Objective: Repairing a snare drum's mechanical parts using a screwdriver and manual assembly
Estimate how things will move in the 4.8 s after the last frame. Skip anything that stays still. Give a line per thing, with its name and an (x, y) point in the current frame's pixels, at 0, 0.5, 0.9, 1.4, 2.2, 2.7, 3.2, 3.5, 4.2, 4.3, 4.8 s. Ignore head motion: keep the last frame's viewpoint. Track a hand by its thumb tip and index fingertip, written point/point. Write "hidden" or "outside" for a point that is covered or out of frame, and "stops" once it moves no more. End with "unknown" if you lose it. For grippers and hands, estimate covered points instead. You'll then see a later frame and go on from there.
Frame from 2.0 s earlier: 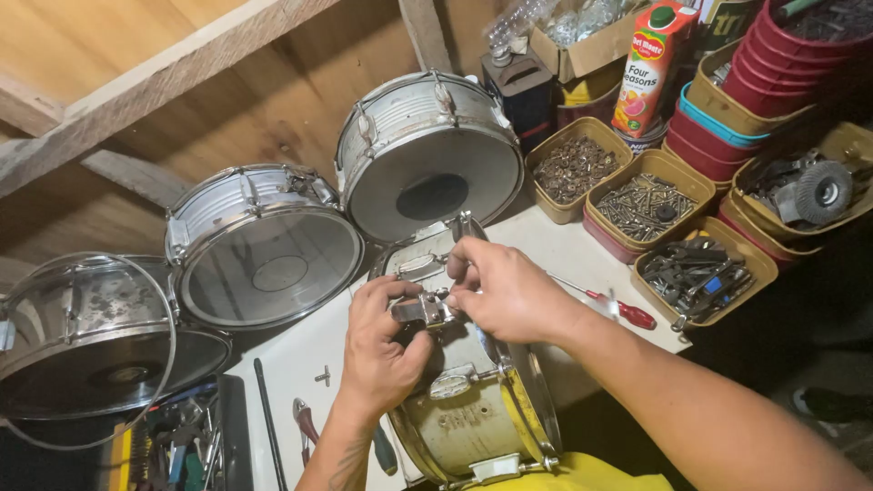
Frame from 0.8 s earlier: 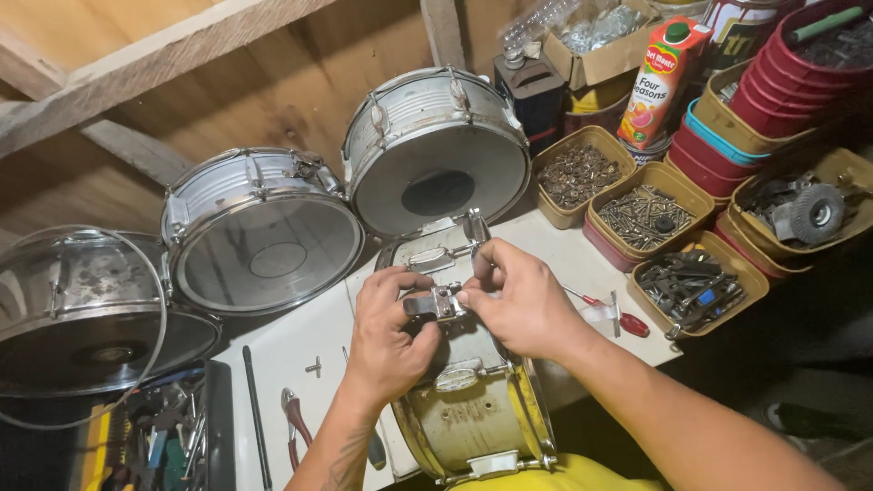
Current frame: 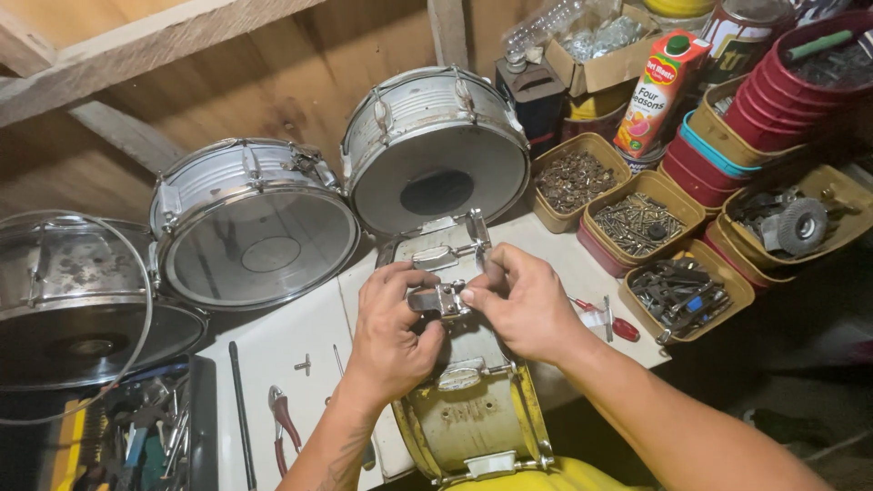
yellow and white snare drum: (461, 349) (461, 350) (461, 351) (462, 351) (458, 352) (459, 354) (461, 355) (461, 354) (455, 362) stops
right hand: (471, 292)/(488, 286) (470, 294)/(494, 292) (469, 293)/(493, 295) (476, 302)/(470, 282) (477, 296)/(478, 297) (470, 292)/(474, 298) (470, 293)/(474, 299) (487, 289)/(488, 294) (453, 295)/(457, 276) (450, 287)/(454, 277) (475, 287)/(458, 275)

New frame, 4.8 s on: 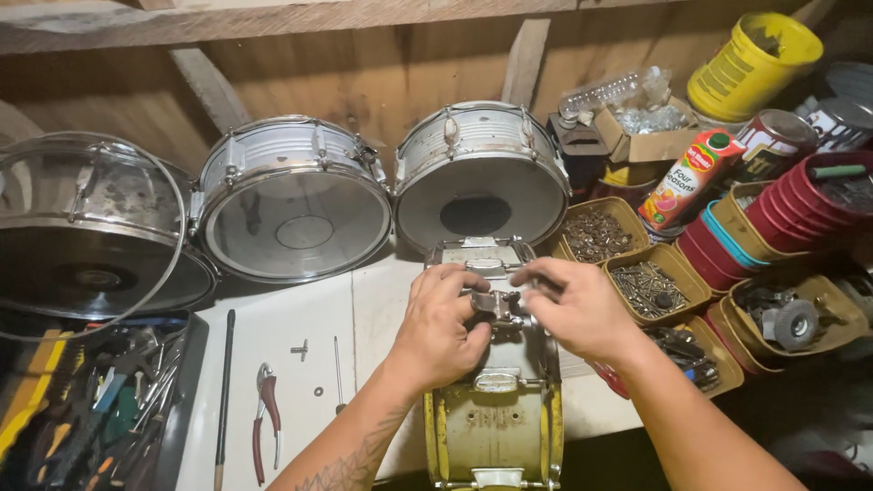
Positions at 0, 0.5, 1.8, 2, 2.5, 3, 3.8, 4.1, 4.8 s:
yellow and white snare drum: (491, 368) (491, 369) (493, 369) (493, 367) (502, 361) (535, 356) (538, 356) (530, 354) (527, 354)
chrome snare strainer: (496, 306) (491, 303) (494, 305) (497, 303) (509, 314) (523, 308) (513, 308) (498, 304) (514, 304)
left hand: (483, 323)/(491, 313) (485, 323)/(493, 311) (486, 325)/(491, 313) (487, 323)/(490, 313) (496, 318)/(499, 311) (506, 316)/(508, 307) (494, 316)/(507, 301) (485, 321)/(501, 309) (500, 314)/(505, 303)
right hand: (530, 299)/(515, 286) (506, 313)/(509, 311) (506, 330)/(499, 282) (502, 332)/(500, 283) (534, 321)/(528, 283) (544, 327)/(539, 270) (553, 315)/(527, 304) (536, 327)/(530, 308) (519, 318)/(511, 275)

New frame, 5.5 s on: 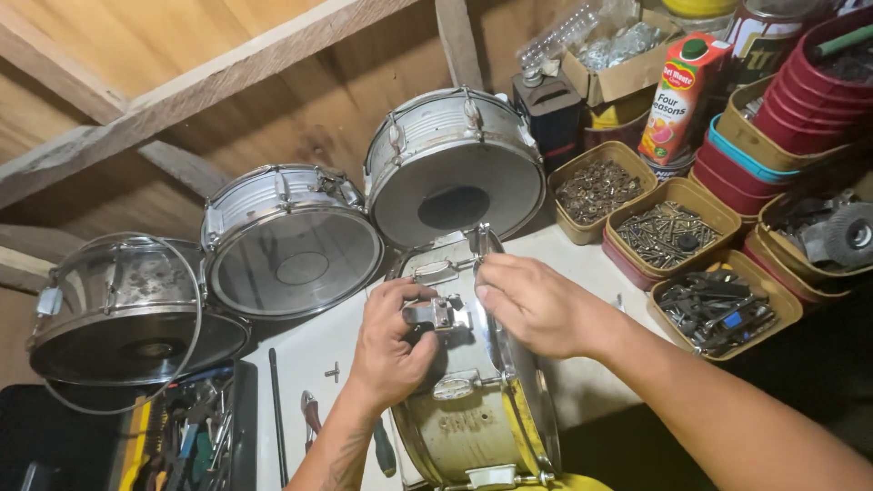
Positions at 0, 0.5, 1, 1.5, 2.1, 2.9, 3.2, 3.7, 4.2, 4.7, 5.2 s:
right hand: (479, 288)/(502, 307) (471, 297)/(490, 304) (471, 298)/(492, 309) (470, 300)/(488, 310) (459, 300)/(474, 308) (471, 306)/(479, 319) (471, 301)/(485, 320) (469, 298)/(489, 316) (469, 310)/(466, 317) stops

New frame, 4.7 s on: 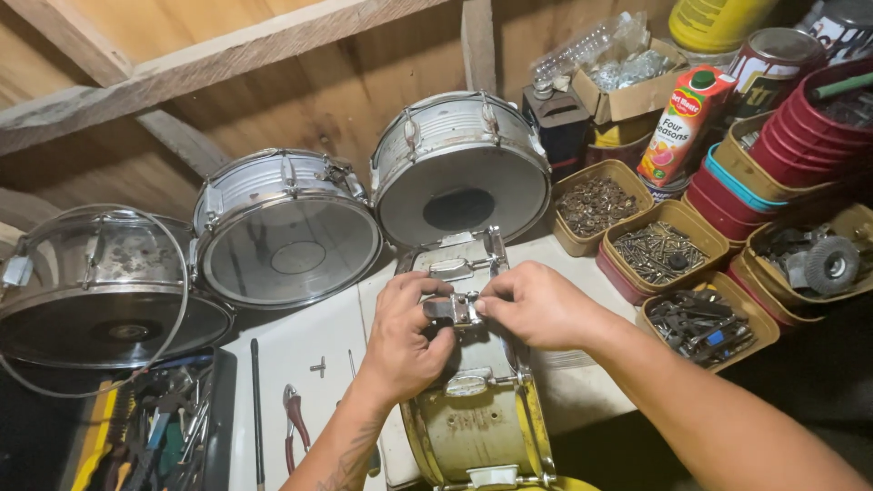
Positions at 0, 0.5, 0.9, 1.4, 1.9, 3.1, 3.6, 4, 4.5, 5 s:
chrome snare strainer: (453, 310) (453, 309) (455, 310) (455, 311) (455, 311) (466, 317) (471, 323) stops
left hand: (447, 326)/(452, 318) (447, 327)/(453, 319) (448, 327)/(453, 318) (447, 327)/(453, 321) (447, 329)/(453, 321) (457, 335)/(461, 327) (461, 340)/(465, 332) stops
right hand: (484, 306)/(480, 316) (480, 306)/(480, 310) (486, 305)/(483, 310) (487, 306)/(484, 316) (487, 300)/(481, 310) (498, 311)/(495, 321) (501, 322)/(501, 324) (497, 319)/(501, 324) (494, 318)/(496, 327) (510, 322)/(517, 328)

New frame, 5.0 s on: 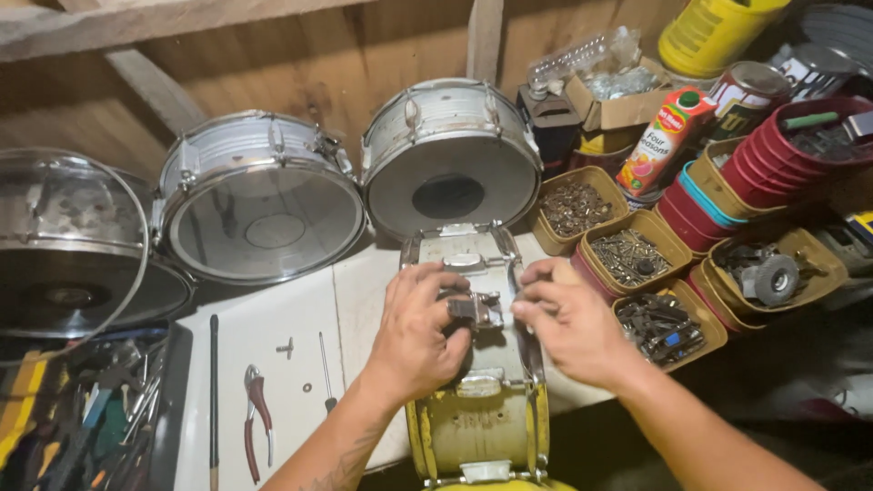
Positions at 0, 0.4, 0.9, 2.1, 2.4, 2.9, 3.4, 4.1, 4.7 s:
yellow and white snare drum: (475, 357) (477, 355) (473, 348) (479, 335) stops
chrome snare strainer: (476, 310) (474, 308) (468, 305) (465, 294) stops
left hand: (463, 326)/(469, 317) (462, 323)/(469, 316) (457, 318)/(463, 312) (454, 301)/(468, 292) stops
right hand: (516, 310)/(521, 317) (514, 305)/(521, 318) (507, 303)/(514, 314) (495, 289)/(504, 304) (493, 288)/(505, 306) (494, 288)/(501, 303) (491, 287)/(499, 303) (488, 289)/(490, 300) (489, 289)/(490, 303)

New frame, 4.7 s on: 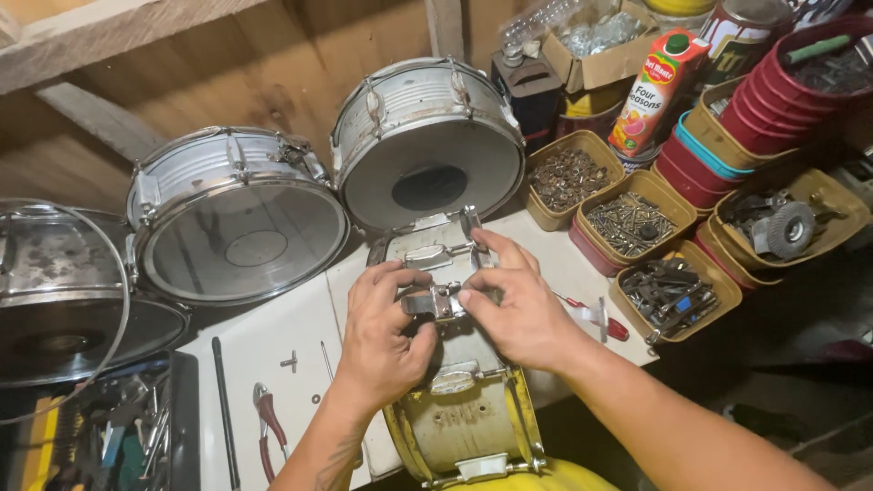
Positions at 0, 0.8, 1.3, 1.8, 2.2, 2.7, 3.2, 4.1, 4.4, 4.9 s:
yellow and white snare drum: (456, 348) (457, 350) (458, 350) (456, 349) (455, 349) (457, 350) (452, 353) (420, 357) stops
left hand: (423, 318)/(435, 304) (423, 319)/(433, 306) (425, 318)/(438, 303) (429, 317)/(434, 306) (427, 317)/(431, 307) (436, 315)/(440, 304) (436, 313)/(437, 305) (425, 329)/(410, 310) (418, 332)/(407, 314) (426, 340)/(392, 279)
right hand: (464, 295)/(469, 308) (460, 293)/(463, 310) (460, 293)/(458, 302) (465, 293)/(458, 296) (463, 292)/(457, 293) (465, 290)/(462, 288) (461, 292)/(462, 289) (456, 294)/(459, 301) stops

